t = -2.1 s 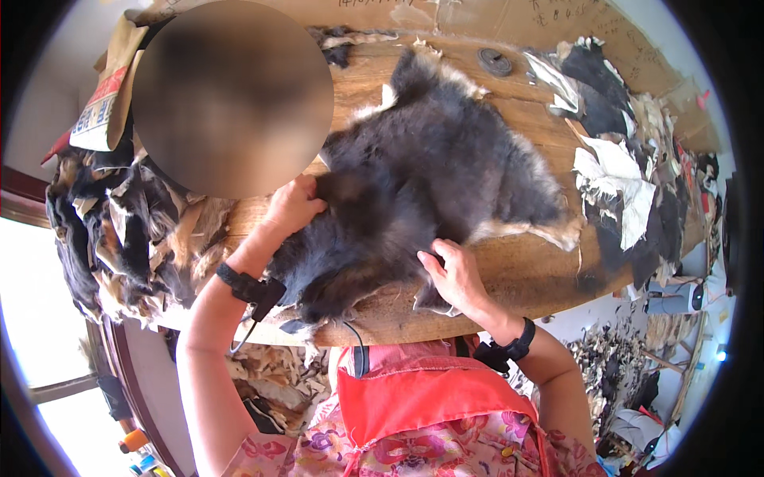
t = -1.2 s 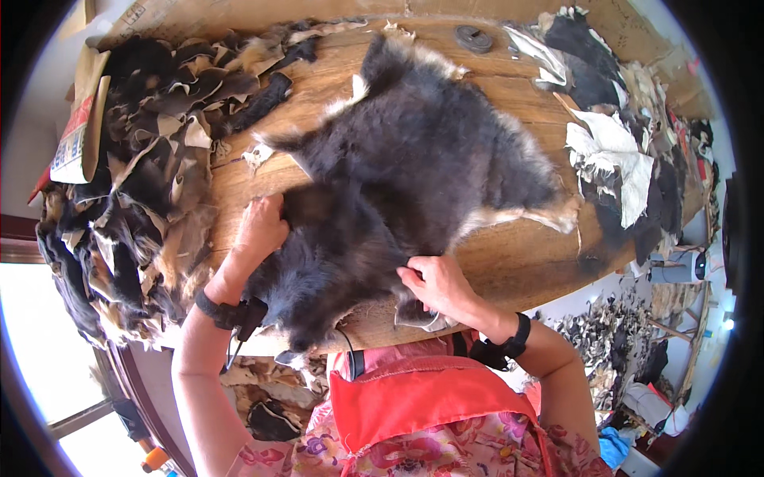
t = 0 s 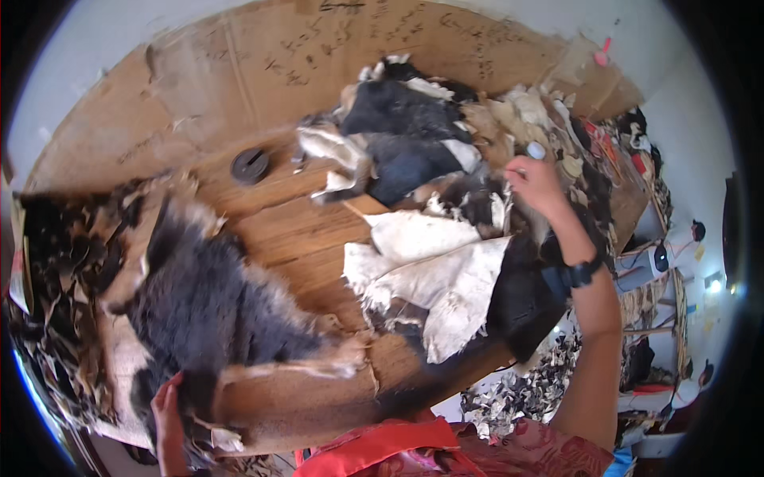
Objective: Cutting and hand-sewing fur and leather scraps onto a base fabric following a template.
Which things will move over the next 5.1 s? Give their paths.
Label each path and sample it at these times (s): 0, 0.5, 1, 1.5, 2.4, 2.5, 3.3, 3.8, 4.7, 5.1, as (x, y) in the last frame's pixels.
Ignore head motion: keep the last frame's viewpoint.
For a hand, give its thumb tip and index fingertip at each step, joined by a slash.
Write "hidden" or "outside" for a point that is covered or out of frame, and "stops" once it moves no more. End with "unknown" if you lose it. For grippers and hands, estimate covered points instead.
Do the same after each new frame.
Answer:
dark gray-brown fur piece: (160, 391) (157, 405) (158, 404) (156, 388) (88, 365) stops
black fur piece with white patches: (400, 110) (389, 104) (472, 91) (536, 112) (217, 391) (218, 391) (240, 375) (186, 432) (154, 381) (162, 374)
left hand: (173, 387)/(178, 380) (126, 420)/(121, 414) (164, 402)/(146, 388) (138, 393)/(136, 394) (160, 398)/(175, 395) (161, 397)/(175, 394) (222, 376)/(225, 378) (132, 457)/(135, 462) (107, 355)/(88, 335) (139, 380)/(136, 378)
right hand: (506, 175)/(507, 172) (431, 117)/(432, 108) (514, 105)/(504, 113) (598, 107)/(584, 106) (200, 370)/(195, 353) (196, 375)/(190, 356) (203, 356)/(203, 352) (273, 424)/(261, 419) (219, 405)/(222, 403) (225, 423)/(227, 413)

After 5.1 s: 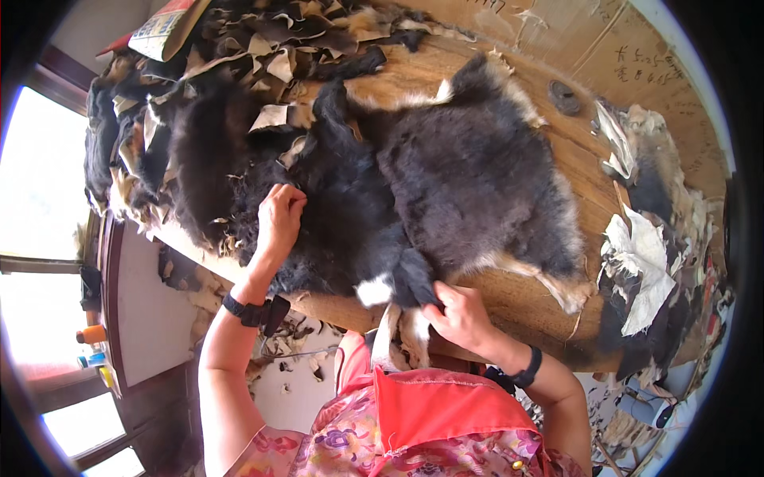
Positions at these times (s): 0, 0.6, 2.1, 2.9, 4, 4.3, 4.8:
black fur piece with white patches: (332, 209) (346, 203) (363, 80) (668, 146) stops
charcoal pelt with tan edges: (651, 179) (651, 179) (722, 216) (699, 352) (554, 211) (508, 140) (423, 120)
left hand: (303, 201)/(300, 197) (338, 215)/(329, 207) (597, 74)/(554, 44) (686, 212)/(681, 203) (527, 166)/(521, 156) (372, 76)/(361, 80) (270, 88)/(262, 95)
right hand: (426, 305)/(436, 294) (463, 305)/(471, 300) unknown

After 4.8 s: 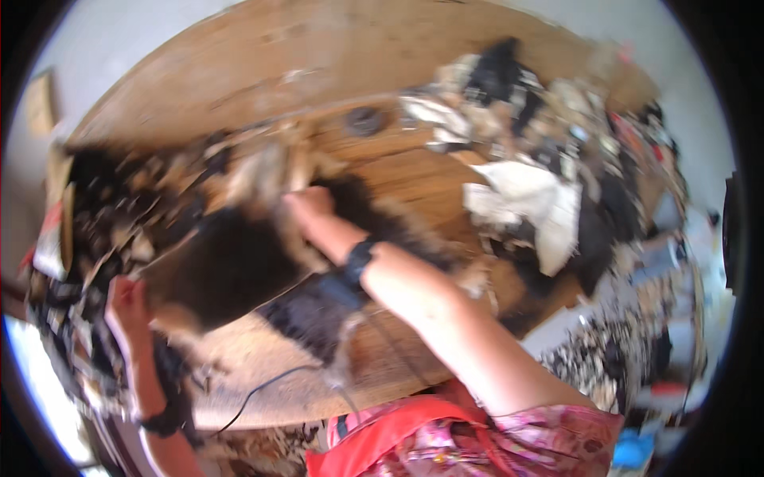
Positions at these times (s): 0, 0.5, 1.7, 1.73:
charcoal pelt with tan edges: (227, 256) (358, 147) (407, 151) (407, 151)
dark brown fur scrap: (593, 238) (593, 238) (562, 228) (565, 229)
left hand: (136, 280)/(134, 288) (218, 134)/(213, 119) (231, 292)/(219, 270) (229, 294)/(218, 272)
right hand: (284, 191)/(294, 200) (500, 193)/(501, 191) (536, 241)/(544, 240) (543, 242)/(556, 238)

